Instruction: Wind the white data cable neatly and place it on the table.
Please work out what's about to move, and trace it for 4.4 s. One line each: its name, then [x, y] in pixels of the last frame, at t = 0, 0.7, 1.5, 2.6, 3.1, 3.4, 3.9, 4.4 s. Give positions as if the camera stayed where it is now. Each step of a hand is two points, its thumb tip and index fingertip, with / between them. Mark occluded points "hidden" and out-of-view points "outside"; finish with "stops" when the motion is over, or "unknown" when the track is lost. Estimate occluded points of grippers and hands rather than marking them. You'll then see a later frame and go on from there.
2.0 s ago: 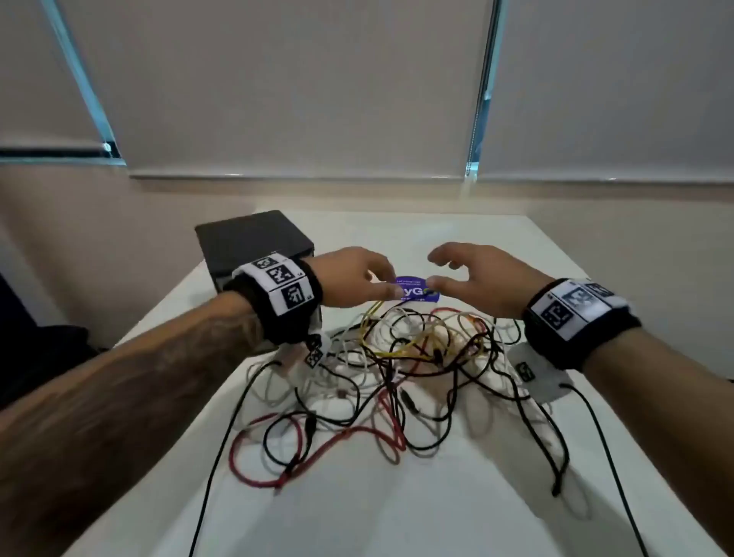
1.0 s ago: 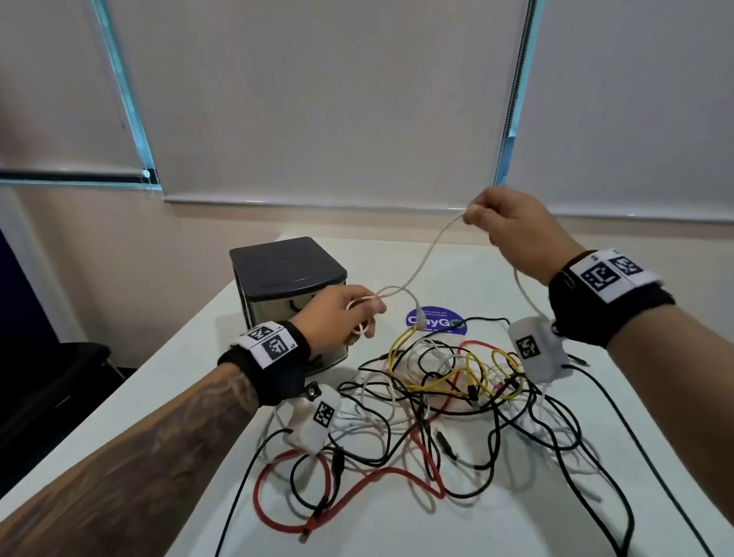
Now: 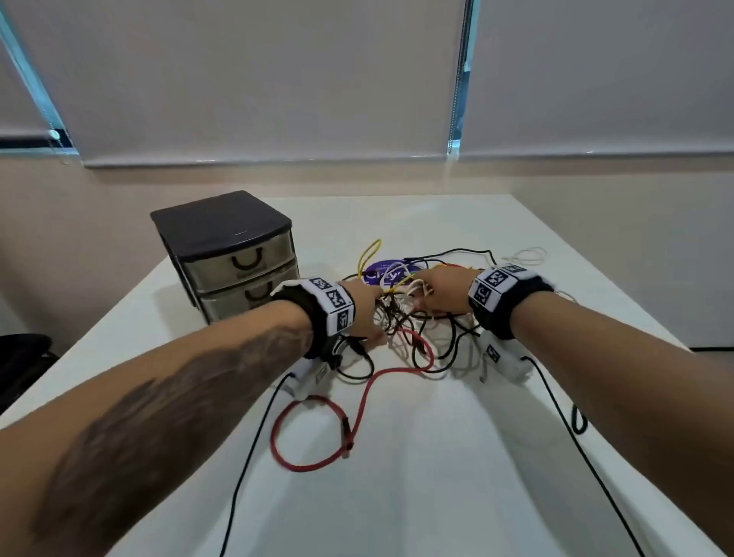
white data cable: [404, 301] [406, 327] [317, 338] [382, 234] [373, 227] [372, 239] [378, 208] [343, 185]
tangle of coloured cables: [399, 316] [411, 306] [407, 275] stops
small three-drawer organizer: [229, 258] [229, 258] [233, 270] [212, 222] stops
left hand: [386, 334]/[378, 293] [361, 366]/[369, 371] [254, 251]/[271, 220] [349, 234]/[363, 229] [364, 184]/[371, 206] [362, 205]/[377, 211] [369, 211]/[383, 223] [289, 164]/[295, 142]
right hand: [413, 301]/[416, 293] [408, 330]/[404, 319] [325, 347]/[313, 339] [388, 217]/[380, 218] [382, 210]/[374, 212] [382, 214]/[386, 207] [403, 192]/[402, 200] [388, 224]/[385, 227]

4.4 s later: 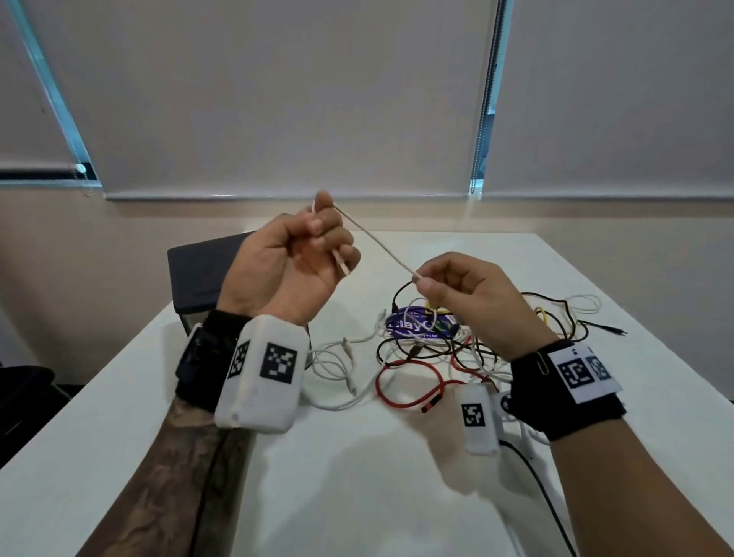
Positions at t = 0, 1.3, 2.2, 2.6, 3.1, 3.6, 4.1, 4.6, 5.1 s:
white data cable: [376, 241] [504, 237] [493, 256] [462, 273] [470, 239] [430, 235] [403, 289] [412, 270] [374, 297]
left hand: [319, 220]/[327, 198] [490, 362]/[499, 333] [408, 304]/[413, 316] [412, 263]/[422, 264] [391, 290]/[399, 309] [410, 291]/[414, 304] [406, 286]/[415, 312] [386, 291]/[397, 296] [369, 272]/[387, 272]
right hand: [422, 283]/[418, 285] [499, 219]/[507, 217] [523, 205]/[537, 235] [477, 215]/[526, 147] [526, 209]/[507, 218] [499, 194]/[488, 222] [433, 249]/[429, 234] [442, 264]/[444, 281] [377, 328]/[401, 347]

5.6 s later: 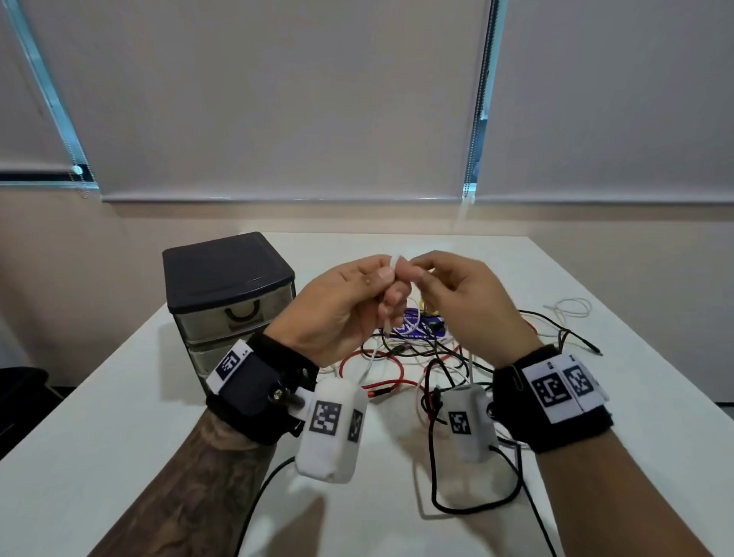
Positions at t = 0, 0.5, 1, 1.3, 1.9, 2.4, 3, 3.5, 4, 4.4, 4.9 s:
white data cable: [392, 287] [363, 281] [404, 290] [365, 276] [400, 297] [358, 269] [391, 298] [333, 261] [398, 301] [391, 288] [394, 285]
left hand: [390, 272]/[413, 276] [353, 252]/[365, 245] [400, 293]/[423, 297] [350, 246]/[363, 236] [396, 280]/[412, 303] [340, 240]/[359, 231] [394, 275]/[418, 297] [305, 232]/[324, 225] [399, 278]/[410, 314] [376, 249]/[387, 281] [375, 248]/[391, 276]
right hand: [410, 267]/[403, 279] [381, 314]/[406, 341] [425, 257]/[426, 264] [379, 298]/[376, 316] [405, 280]/[425, 275] [373, 303]/[369, 321] [417, 262]/[415, 272] [368, 317]/[381, 336] [427, 265]/[419, 267] [395, 296]/[402, 301] [417, 271]/[414, 280]

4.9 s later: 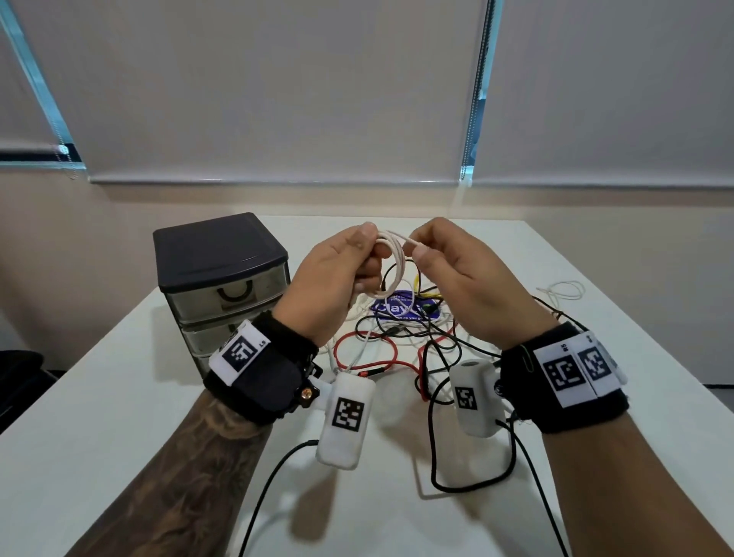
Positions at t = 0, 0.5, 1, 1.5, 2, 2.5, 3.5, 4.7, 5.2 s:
white data cable: [388, 264] [397, 278] [386, 270] [380, 253] [413, 301] [412, 267] [404, 271] [404, 261] [410, 275]
left hand: [368, 227]/[384, 255] [383, 252]/[392, 256] [382, 251]/[376, 251] [364, 238]/[362, 232] [411, 288]/[413, 270] [406, 256]/[409, 240] [390, 252]/[391, 251] [382, 229]/[386, 240] [393, 252]/[402, 252]
right hand: [411, 250]/[408, 258] [414, 254]/[403, 250] [386, 271]/[397, 257] [403, 257]/[407, 255] [427, 234]/[424, 250] [418, 247]/[426, 267] [422, 250]/[406, 243] [408, 237]/[429, 241] [404, 247]/[401, 238]

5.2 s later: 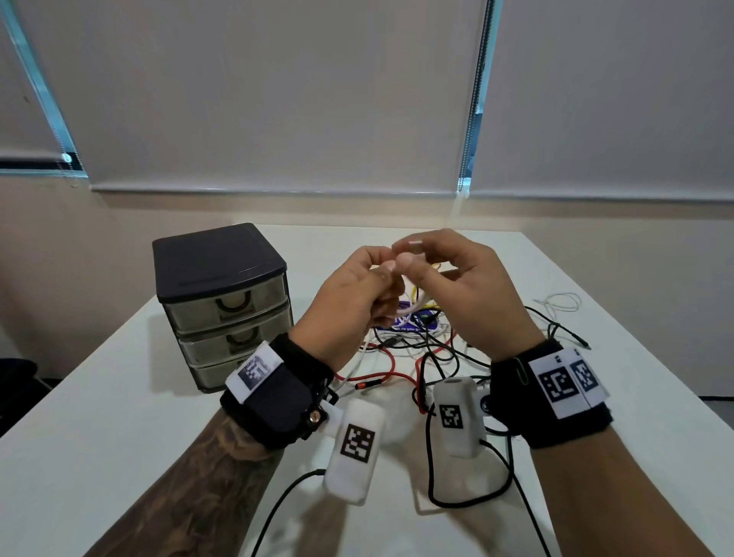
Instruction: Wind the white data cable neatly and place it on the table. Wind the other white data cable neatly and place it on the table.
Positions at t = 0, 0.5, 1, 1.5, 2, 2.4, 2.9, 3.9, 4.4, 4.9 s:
white data cable: [407, 287] [420, 297] [399, 290] [394, 293] [394, 296] [388, 275] [385, 279] [248, 425] stops
white data cable: hidden hidden hidden hidden hidden hidden hidden [329, 361] [338, 274] [372, 177]
left hand: [391, 264]/[399, 264] [410, 285]/[414, 294] [390, 273]/[402, 276] [390, 272]/[396, 267] [394, 284]/[395, 272] [377, 258]/[384, 243] [375, 259]/[386, 252] [251, 398]/[256, 396] [331, 298]/[336, 295] [320, 125]/[327, 144]
right hand: [402, 260]/[399, 251] [433, 229]/[423, 232] [413, 252]/[431, 240] [400, 292]/[404, 258] [402, 285]/[404, 262] [402, 283]/[399, 255] [383, 270]/[399, 254] [339, 389]/[334, 394] [354, 279]/[350, 281] [429, 309]/[435, 317]

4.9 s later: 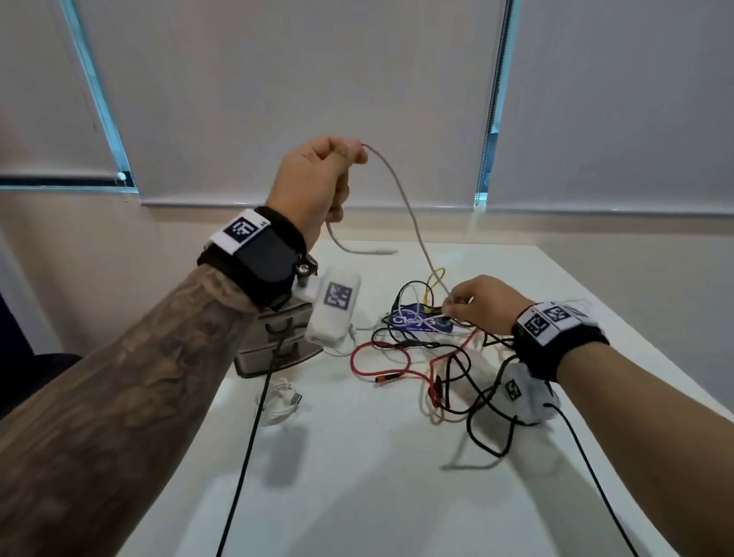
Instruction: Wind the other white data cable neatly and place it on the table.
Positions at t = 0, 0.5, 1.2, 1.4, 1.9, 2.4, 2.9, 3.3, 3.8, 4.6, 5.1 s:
white data cable: [396, 189] [458, 237] [457, 228] [437, 248] [401, 303] [431, 231] [395, 257] [369, 263] [408, 262] [410, 253] [377, 251]
left hand: [354, 147]/[359, 162] [459, 265]/[464, 273] [458, 273]/[453, 283] [441, 257]/[447, 278] [406, 263]/[409, 295] [399, 250]/[392, 279] [374, 234]/[384, 227] [366, 243]/[376, 234] [400, 265]/[421, 274] [409, 254]/[431, 247] [372, 231]/[384, 219]
right hand: [445, 310]/[451, 317] [457, 186]/[447, 212] [454, 243]/[452, 258] [452, 223]/[445, 234] [442, 275]/[450, 256] [467, 208]/[458, 219] [412, 277]/[417, 288] [381, 289]/[385, 299] [414, 252]/[418, 255] [440, 233]/[437, 236] [395, 288]/[400, 302]

